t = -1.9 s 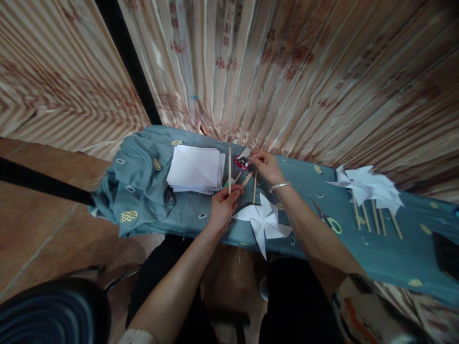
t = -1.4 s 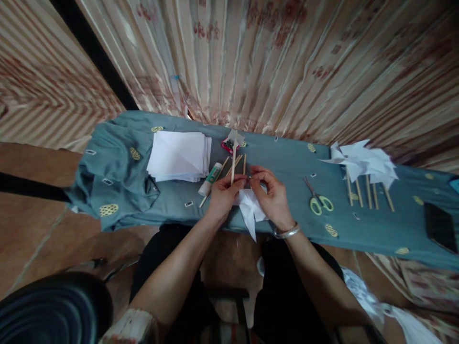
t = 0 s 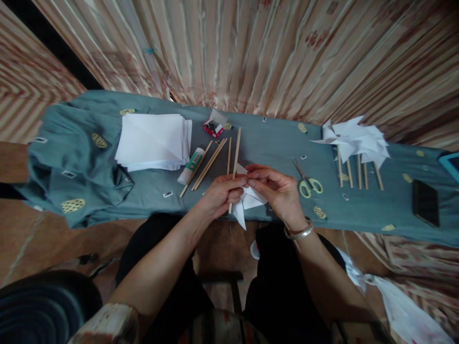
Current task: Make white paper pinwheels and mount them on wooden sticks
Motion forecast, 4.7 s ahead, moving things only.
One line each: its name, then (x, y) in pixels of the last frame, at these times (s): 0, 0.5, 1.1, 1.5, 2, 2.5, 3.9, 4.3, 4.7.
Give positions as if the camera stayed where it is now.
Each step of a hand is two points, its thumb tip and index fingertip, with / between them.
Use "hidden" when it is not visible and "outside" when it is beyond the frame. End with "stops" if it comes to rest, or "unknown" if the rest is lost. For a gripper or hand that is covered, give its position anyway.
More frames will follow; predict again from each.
white paper pinwheel: (245, 197) (239, 190) (235, 184) (238, 176) (237, 174) (240, 181) (242, 186) (252, 180) (267, 196)
wooden stick: (235, 170) (212, 182) (204, 186) (213, 186) (220, 178) (227, 177) (230, 183) (228, 182) (231, 180)
left hand: (252, 180)/(248, 185) (224, 193)/(224, 199) (223, 197)/(218, 192) (225, 185)/(220, 191) (241, 188)/(236, 184) (248, 197)/(241, 189) (253, 205)/(245, 199) (244, 195)/(244, 188) (238, 189)/(238, 184)
right hand: (249, 183)/(250, 178) (258, 191)/(258, 187) (252, 186)/(252, 183) (261, 179)/(263, 174) (259, 181)/(261, 178) (251, 187)/(250, 184) (253, 193)/(251, 168) (261, 184)/(261, 172) (279, 204)/(286, 179)

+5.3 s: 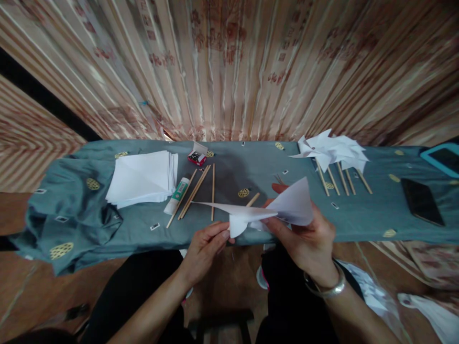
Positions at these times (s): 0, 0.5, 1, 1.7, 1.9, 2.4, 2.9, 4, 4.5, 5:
white paper pinwheel: (263, 214) (264, 224) (254, 261) (259, 235) (260, 229) (265, 220) (268, 222) (270, 226) (255, 206) (246, 204)
wooden stick: (249, 205) (256, 213) (222, 217) (249, 208) (242, 211) (236, 230) (238, 233) (261, 214) (228, 243) (222, 252)
left hand: (234, 231)/(236, 243) (230, 236)/(235, 250) (225, 226)/(227, 217) (261, 210)/(262, 202) (251, 199)/(256, 202) (254, 212)/(255, 214) (256, 217)/(259, 219) (255, 217)/(259, 217) (256, 212)/(255, 214) (250, 214)/(247, 217)
right hand: (264, 217)/(272, 193) (270, 222)/(281, 190) (271, 262)/(269, 227) (268, 232)/(267, 212) (268, 226)/(266, 209) (272, 217)/(273, 200) (274, 220)/(276, 201) (274, 223)/(275, 205) (258, 207)/(261, 197) (247, 207)/(249, 202)

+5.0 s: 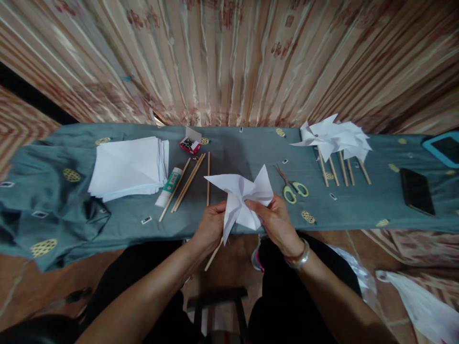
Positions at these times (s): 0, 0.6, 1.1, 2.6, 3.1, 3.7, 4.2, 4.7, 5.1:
left hand: (247, 209)/(244, 211) (245, 213)/(238, 216) (241, 214)/(234, 217) (228, 190)/(239, 207) (249, 201)/(242, 201) (243, 202)/(237, 208) (242, 202)/(235, 211) (245, 203)/(231, 216) (243, 202)/(233, 215)
right hand: (245, 202)/(246, 195) (244, 203)/(243, 195) (243, 200)/(244, 192) (246, 198)/(246, 191) (243, 199)/(245, 191) (243, 202)/(244, 193) (241, 203)/(241, 196) (238, 199)/(238, 192) (239, 197)/(237, 191)

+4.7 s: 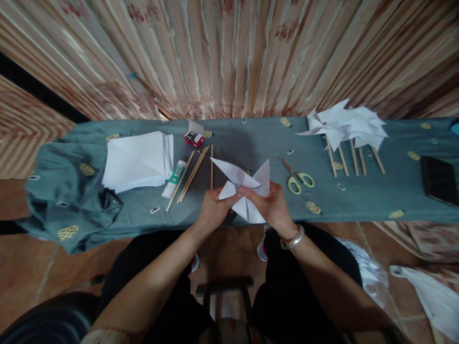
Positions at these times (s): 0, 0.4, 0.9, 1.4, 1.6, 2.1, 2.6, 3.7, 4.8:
right hand: (239, 189)/(240, 183) (240, 187)/(239, 182) (239, 187)/(238, 181) (238, 184)/(239, 182) (237, 184)/(238, 185) (237, 186)/(238, 186) (236, 185)/(236, 186) (234, 189)/(234, 187) (233, 190)/(231, 187)

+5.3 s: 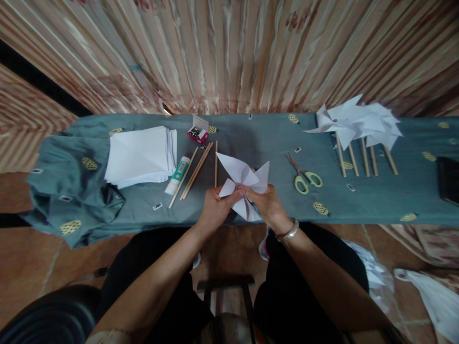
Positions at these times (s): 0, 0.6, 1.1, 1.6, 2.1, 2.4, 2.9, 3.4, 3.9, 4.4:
white paper pinwheel: (243, 185) (244, 184) (244, 184) (245, 183) (244, 181) (243, 180) (242, 181) (236, 174) (221, 150) (223, 147)
wooden stick: hidden hidden hidden hidden hidden hidden (218, 225) (221, 216) (222, 193) (226, 188)
small metal thumbtack: hidden hidden hidden hidden hidden hidden (241, 184) (236, 174) (222, 150) (224, 147)
left hand: (247, 191)/(238, 199) (249, 190)/(240, 198) (249, 190)/(239, 200) (249, 190)/(240, 198) (249, 187)/(238, 197) (249, 186)/(240, 196) (243, 180)/(239, 195) (228, 168)/(234, 178) (209, 146)/(217, 152) (212, 145)/(218, 146)
right hand: (237, 187)/(237, 185) (239, 187)/(239, 185) (239, 186)/(239, 184) (238, 186)/(239, 182) (239, 183)/(238, 182) (240, 181)/(237, 180) (243, 178)/(240, 179) (253, 172)/(247, 179) (241, 183)/(234, 190) (222, 202)/(224, 199)

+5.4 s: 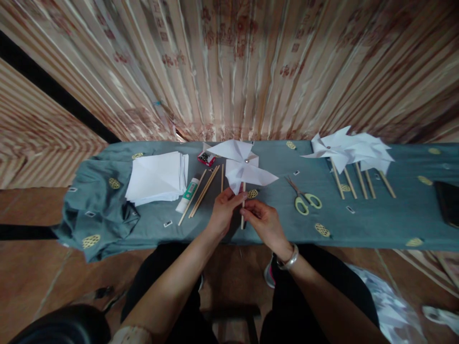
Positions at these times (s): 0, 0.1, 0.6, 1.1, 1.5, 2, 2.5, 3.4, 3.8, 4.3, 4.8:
white paper pinwheel: (245, 161) (248, 159) (253, 156) (259, 152) (257, 150) (253, 153) (250, 159) (250, 159) (247, 159) (252, 160) (252, 161)
wooden stick: (243, 198) (246, 194) (250, 190) (256, 183) (254, 183) (252, 183) (248, 208) (248, 201) stops
small metal thumbtack: (247, 161) (250, 158) (257, 155) (265, 150) (263, 149) hidden hidden hidden hidden hidden hidden
left hand: (248, 194)/(247, 189) (253, 199)/(249, 192) (256, 203)/(252, 195) (255, 201)/(251, 193) (249, 191)/(244, 180) (252, 191)/(250, 188) (258, 193)/(255, 201) (251, 197)/(250, 196) (249, 196)/(250, 195) (252, 197)/(252, 198) (253, 197)/(253, 196)
right hand: (240, 210)/(239, 207) (243, 207)/(241, 204) (248, 204)/(243, 199) (252, 198)/(248, 195) (252, 197)/(248, 194) (250, 198)/(245, 195) (250, 201)/(243, 201) (248, 201)/(243, 199) (254, 195)/(251, 192) (257, 193)/(256, 191) (251, 196)/(252, 198)

